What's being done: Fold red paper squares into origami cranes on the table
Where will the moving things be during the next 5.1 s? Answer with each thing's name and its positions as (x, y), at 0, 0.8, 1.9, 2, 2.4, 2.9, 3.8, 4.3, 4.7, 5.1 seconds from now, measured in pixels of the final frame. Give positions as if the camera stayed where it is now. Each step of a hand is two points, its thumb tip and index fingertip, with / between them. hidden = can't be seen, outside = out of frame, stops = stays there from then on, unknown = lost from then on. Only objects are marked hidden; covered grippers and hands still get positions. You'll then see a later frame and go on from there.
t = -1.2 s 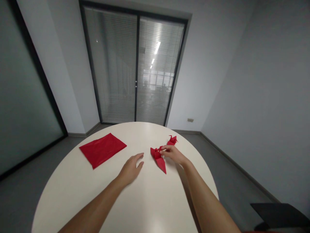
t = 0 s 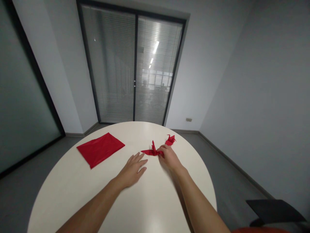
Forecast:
red origami crane: (154, 152) (154, 140) (158, 132) (158, 132) (160, 134) stops
stack of red paper squares: (101, 150) (101, 150) (101, 150) (101, 150) (101, 150) (111, 146) (125, 148) (123, 149) (120, 147) (107, 145)
red paper square: hidden hidden hidden hidden hidden hidden hidden (138, 140) (136, 158) (145, 171)
left hand: (145, 168)/(148, 161) (143, 165)/(146, 160) (141, 156)/(145, 152) (141, 156)/(144, 152) (136, 153)/(139, 150) (125, 151)/(120, 147) (130, 149)/(131, 152) (139, 150)/(141, 149) (128, 148)/(127, 144) (119, 146)/(113, 142)
right hand: (160, 154)/(157, 152) (156, 139)/(157, 141) (159, 131)/(160, 133) (159, 131)/(160, 133) (151, 136)/(152, 137) (149, 149)/(149, 150) (143, 154)/(141, 143) (148, 148)/(152, 132) (156, 153)/(153, 152) (149, 164)/(145, 162)

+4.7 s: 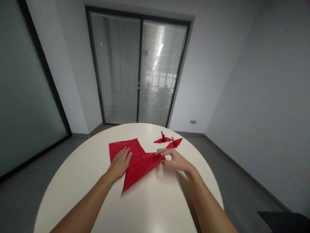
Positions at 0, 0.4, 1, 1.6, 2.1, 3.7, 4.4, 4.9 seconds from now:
stack of red paper squares: (124, 151) (111, 149) (112, 153) stops
red paper square: (139, 166) (149, 180) (151, 168) (149, 171) (150, 172) (149, 166) (147, 166) (146, 162)
left hand: (132, 153)/(131, 149) (123, 151)/(117, 147) (144, 169)/(147, 160) (145, 165)/(147, 161) (146, 164)/(146, 155) (147, 187)/(150, 169) (137, 179)/(144, 171) (136, 170)/(138, 164)
right hand: (160, 160)/(157, 160) (152, 172)/(149, 169) (147, 160)/(147, 154) (146, 165)/(147, 154) (153, 160)/(153, 151) (151, 186)/(149, 163) (159, 181)/(155, 172) (161, 161)/(165, 170)

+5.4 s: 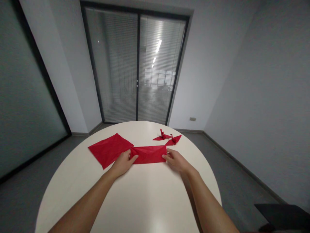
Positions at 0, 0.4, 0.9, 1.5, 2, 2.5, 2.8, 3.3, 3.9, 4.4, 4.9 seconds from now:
red paper square: (148, 155) (148, 157) (151, 159) (152, 160) (151, 159) (150, 158) (150, 159) (150, 158) (149, 155) (153, 149) (151, 147)
left hand: (138, 155)/(133, 159) (135, 154)/(132, 160) (146, 166)/(147, 154) (150, 167)/(148, 155) (151, 167)/(148, 154) (149, 165)/(148, 154) (150, 168)/(148, 155) (148, 163)/(148, 158) (144, 157)/(148, 157) (143, 149)/(145, 148) (145, 147)/(144, 148)
right hand: (162, 155)/(165, 158) (163, 155)/(162, 148) (163, 154)/(165, 145) (155, 159)/(158, 150) (152, 163)/(153, 154) (151, 166)/(149, 154) (152, 169)/(152, 154) (155, 164)/(150, 157) (158, 163)/(152, 156) (159, 153)/(160, 141) (158, 152)/(157, 148)

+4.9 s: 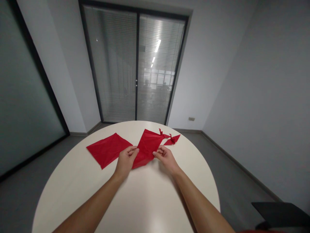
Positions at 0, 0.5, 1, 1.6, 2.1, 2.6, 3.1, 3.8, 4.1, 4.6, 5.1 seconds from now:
red paper square: (147, 148) (146, 155) (148, 163) (148, 169) (147, 169) (147, 166) (146, 162) (149, 161) stops
left hand: (141, 149)/(139, 149) (141, 151)/(139, 153) (142, 157)/(142, 155) (141, 158)/(145, 155) (143, 162)/(142, 155) (144, 165)/(149, 156) (142, 166)/(144, 156) (142, 165)/(145, 161) (142, 164)/(144, 164) (142, 163)/(144, 163) (141, 160)/(143, 160)
right hand: (153, 153)/(152, 150) (154, 152)/(154, 147) (155, 155)/(154, 154) (157, 158)/(152, 158) (147, 169)/(142, 159) (145, 169)/(145, 155) (147, 168)/(145, 153) (149, 172)/(147, 159) (152, 168)/(150, 164) (154, 160)/(152, 162) (156, 158)/(153, 152)

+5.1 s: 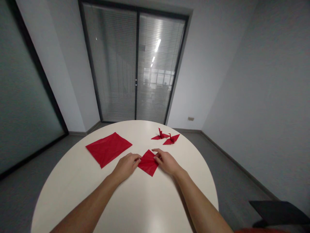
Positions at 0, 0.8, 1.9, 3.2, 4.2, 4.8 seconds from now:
red paper square: (148, 162) (148, 163) (148, 163) (149, 170) stops
right hand: (155, 158)/(152, 151) (152, 160)/(146, 156) (154, 159)/(150, 155) (153, 150)/(153, 150) (155, 147)/(157, 150) (153, 152)/(153, 148)

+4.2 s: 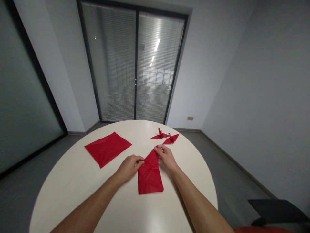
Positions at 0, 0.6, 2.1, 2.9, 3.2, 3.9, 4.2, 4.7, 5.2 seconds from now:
red paper square: (150, 173) (151, 173) (145, 159) (146, 157) stops
left hand: (144, 161)/(146, 162) (143, 161)/(145, 162) (141, 165)/(145, 158) (142, 166)/(143, 167) (143, 166)/(144, 169) (144, 167)/(148, 162) (143, 167)/(149, 162) (145, 168)/(149, 161) (145, 174)/(150, 163)
right hand: (155, 148)/(157, 151) (152, 153)/(153, 149) (148, 171)/(143, 162) (154, 165)/(149, 164) (154, 158)/(151, 151) (154, 158)/(149, 154) (156, 157)/(152, 153) (158, 157)/(152, 154) (151, 162)/(152, 152)

